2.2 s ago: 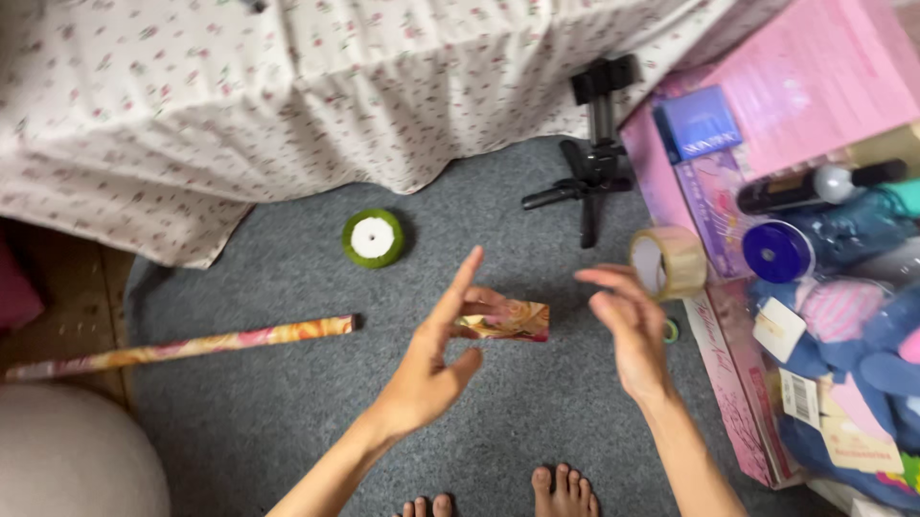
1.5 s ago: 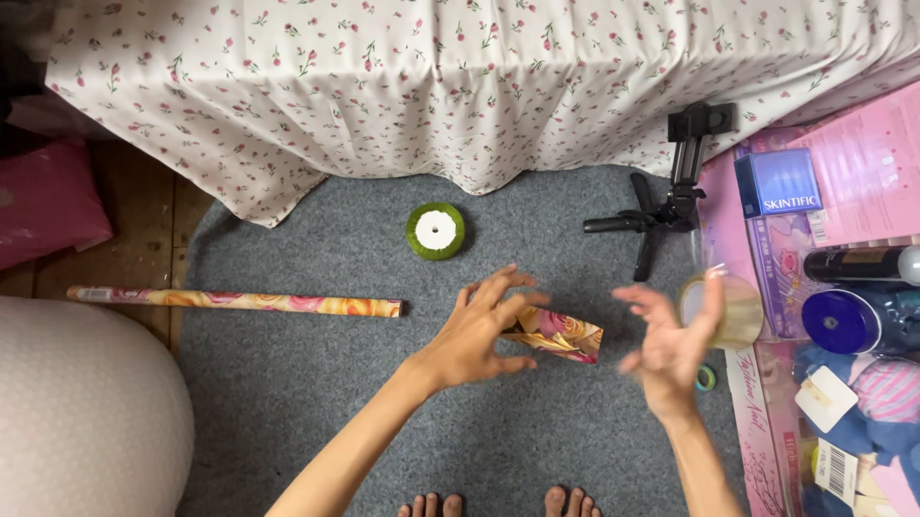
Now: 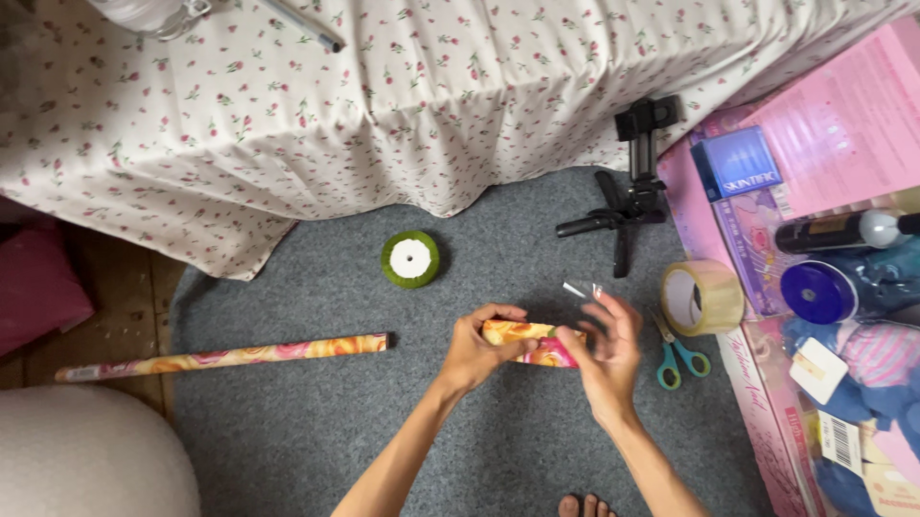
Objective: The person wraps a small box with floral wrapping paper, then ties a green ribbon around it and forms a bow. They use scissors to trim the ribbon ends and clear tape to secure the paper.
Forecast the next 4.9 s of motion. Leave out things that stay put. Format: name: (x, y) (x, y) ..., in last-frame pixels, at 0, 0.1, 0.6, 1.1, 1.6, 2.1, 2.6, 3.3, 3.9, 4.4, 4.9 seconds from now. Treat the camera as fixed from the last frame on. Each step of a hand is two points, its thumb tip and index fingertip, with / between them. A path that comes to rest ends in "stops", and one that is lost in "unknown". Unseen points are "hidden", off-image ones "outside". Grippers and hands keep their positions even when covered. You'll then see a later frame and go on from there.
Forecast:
left hand: (534, 344)/(525, 317) (533, 343)/(522, 310) (533, 347)/(521, 307) (534, 347)/(521, 308) (535, 347)/(523, 309) (536, 347)/(523, 308) (533, 345)/(518, 304) (528, 349)/(505, 287) (529, 331)/(523, 326) stops
right hand: (563, 333)/(599, 297) (592, 327)/(591, 311) (555, 340)/(552, 331) (556, 332)/(551, 329) (548, 333)/(549, 328) (543, 335)/(548, 330) (551, 329)/(588, 299) (517, 334)/(552, 283) (541, 337)/(536, 323) (546, 324)/(542, 317) (546, 327)/(539, 307)

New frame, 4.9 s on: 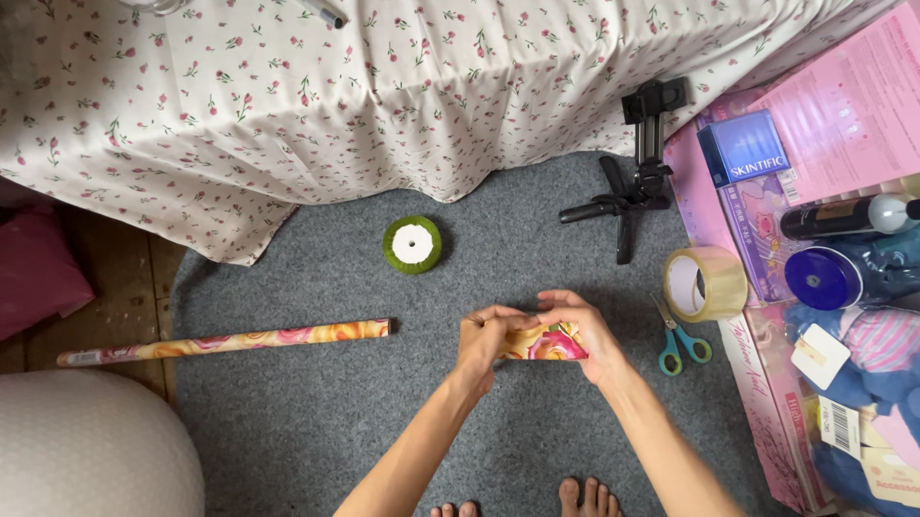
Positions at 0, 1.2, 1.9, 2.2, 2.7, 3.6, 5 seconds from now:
small box wrapped in floral paper: (542, 340) (540, 337) (526, 318) (529, 330) (511, 320) (503, 332) (503, 332)
spool of green ribbon: (413, 244) (413, 244) (413, 244) (413, 244) (413, 244) (510, 317) (522, 360)
left hand: (529, 321)/(526, 319) (513, 371)/(509, 300) (519, 372)/(525, 325) (509, 338)/(529, 303) (486, 345)/(484, 317) (527, 353)/(494, 276) (512, 375)/(523, 341)
right hand: (548, 316)/(540, 297) (567, 362)/(611, 288) (533, 362)/(545, 331) (542, 345)/(560, 317) (528, 293)/(534, 271) (527, 351)/(540, 287) (549, 393)/(553, 367)

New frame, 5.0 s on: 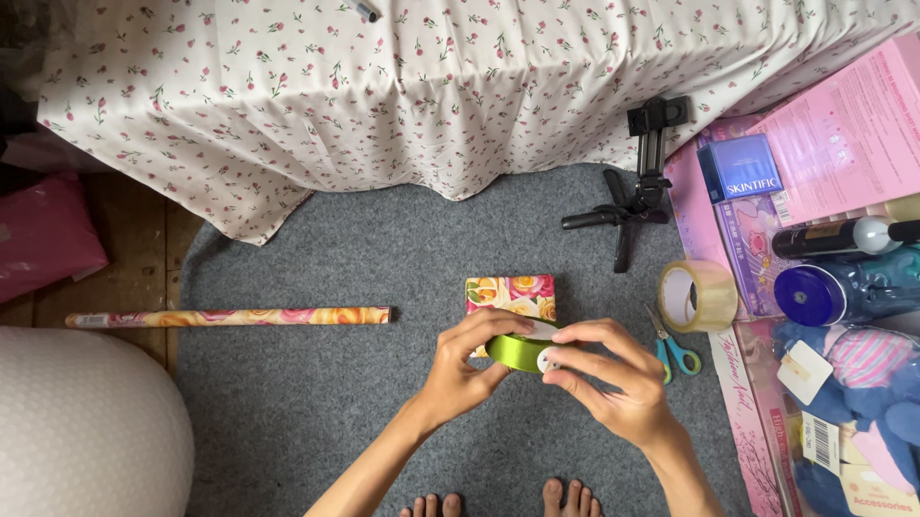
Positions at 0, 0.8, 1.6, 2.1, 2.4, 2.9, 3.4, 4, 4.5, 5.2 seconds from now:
spool of green ribbon: (523, 346) (523, 324) (520, 324) (518, 331) (528, 341) (525, 348) (529, 331) (526, 345) (532, 344) (534, 330)
small round white sticker: (548, 360) hidden hidden (556, 348) (561, 358) (556, 354) (549, 315) hidden hidden (636, 255)
left hand: (512, 361)/(525, 329) (518, 349)/(530, 331) (517, 349)/(526, 328) (522, 363)/(546, 354) (519, 367)/(546, 352) (523, 377)/(533, 331) (546, 363)/(536, 318) (537, 328)/(539, 321) (543, 330)/(543, 323) (533, 330)/(529, 324)
right hand: (547, 379)/(553, 353) (564, 358)/(571, 341) (559, 349)/(571, 332) (561, 347)/(563, 342) (572, 357)/(577, 355) (567, 354)/(585, 337) (563, 311)/(563, 300) (551, 328)/(548, 317) (556, 320)/(550, 314) (644, 260)/(643, 259)

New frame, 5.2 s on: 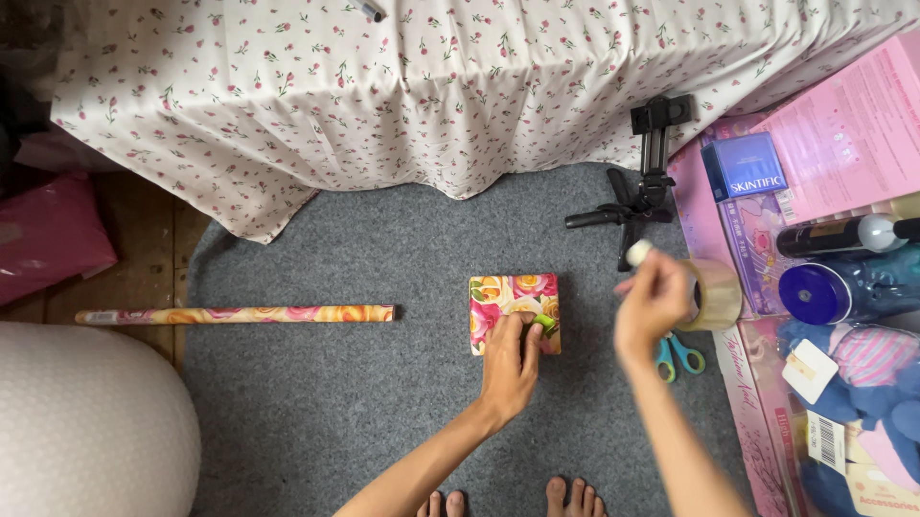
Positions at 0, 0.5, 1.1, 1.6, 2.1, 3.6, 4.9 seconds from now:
small box wrapped in floral paper: (515, 309) (515, 309) (515, 309) (515, 309) (515, 309) (515, 309) (510, 360)
spool of green ribbon: (538, 327) (541, 325) (520, 359) (518, 388) (504, 394) (353, 375) (347, 366)
small round white sticker: (638, 253) (662, 195) stops
left hand: (536, 328)/(533, 322) (543, 327)/(538, 321) (498, 308)/(507, 303) (474, 287)/(487, 292) (496, 303)/(505, 308) (332, 353)/(318, 348) (504, 414)/(517, 372)
right hand: (647, 258)/(646, 258) (650, 201)/(658, 194) (501, 393)/(542, 342) (513, 391)/(539, 369) (510, 357)/(517, 290) (659, 294)/(662, 291) (531, 408)/(527, 318)

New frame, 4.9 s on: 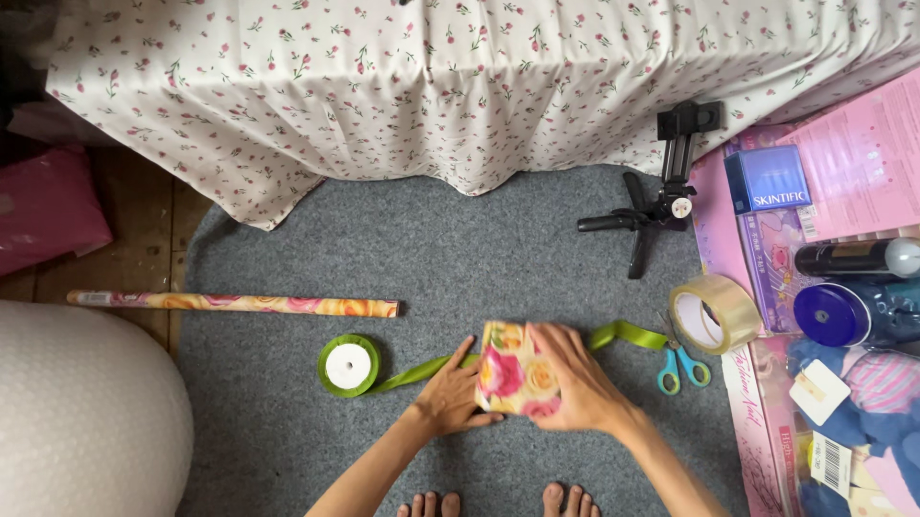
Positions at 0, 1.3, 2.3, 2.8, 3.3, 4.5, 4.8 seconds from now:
small box wrapped in floral paper: (523, 371) (536, 376) (554, 383) (568, 389) (512, 344) (504, 345) (504, 345)
spool of green ribbon: (348, 365) (349, 368) (343, 351) (357, 347) stops
left hand: (505, 419)/(520, 376) (408, 382)/(405, 372) (479, 360)/(491, 354) (463, 355)/(457, 341) (445, 344)/(434, 317) (434, 362)/(430, 351) (429, 352)/(431, 345)
right hand: (533, 415)/(535, 324) (624, 368)/(629, 352) (623, 393)/(677, 389) (657, 411)/(728, 418) (573, 349)/(665, 317) (666, 363)/(699, 347) (529, 412)/(523, 348)

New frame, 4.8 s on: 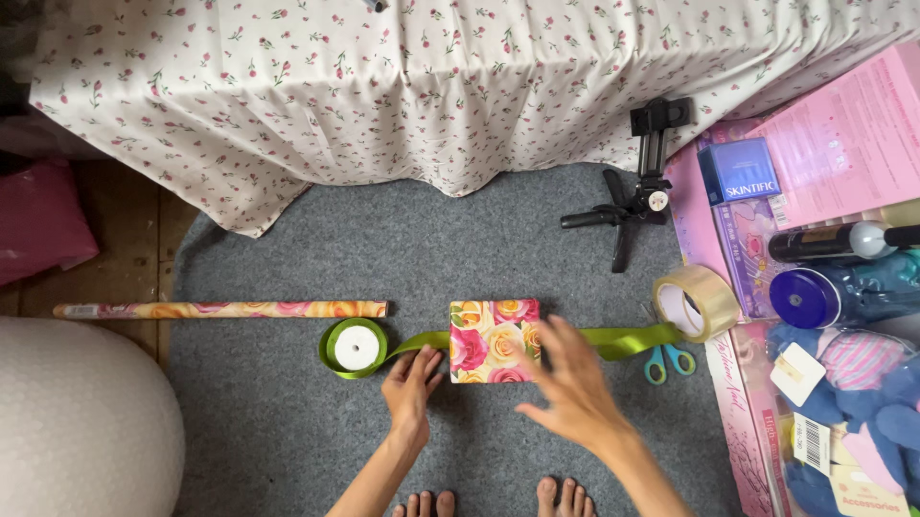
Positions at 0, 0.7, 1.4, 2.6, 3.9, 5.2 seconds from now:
small box wrapped in floral paper: (494, 340) (520, 348) (512, 348) (519, 339) stops
spool of green ribbon: (355, 348) (361, 346) (359, 348) (435, 338) (431, 333) (404, 275)
left hand: (424, 351)/(426, 344) (429, 341)/(435, 337) (428, 341)/(435, 338) (505, 366)/(510, 350) (451, 338)/(459, 330) (408, 300)/(380, 291)
right hand: (522, 406)/(515, 341) (537, 330)/(519, 306) (513, 395)/(492, 309) (511, 356)/(512, 345) (794, 367)/(789, 369) (761, 344)/(756, 343)

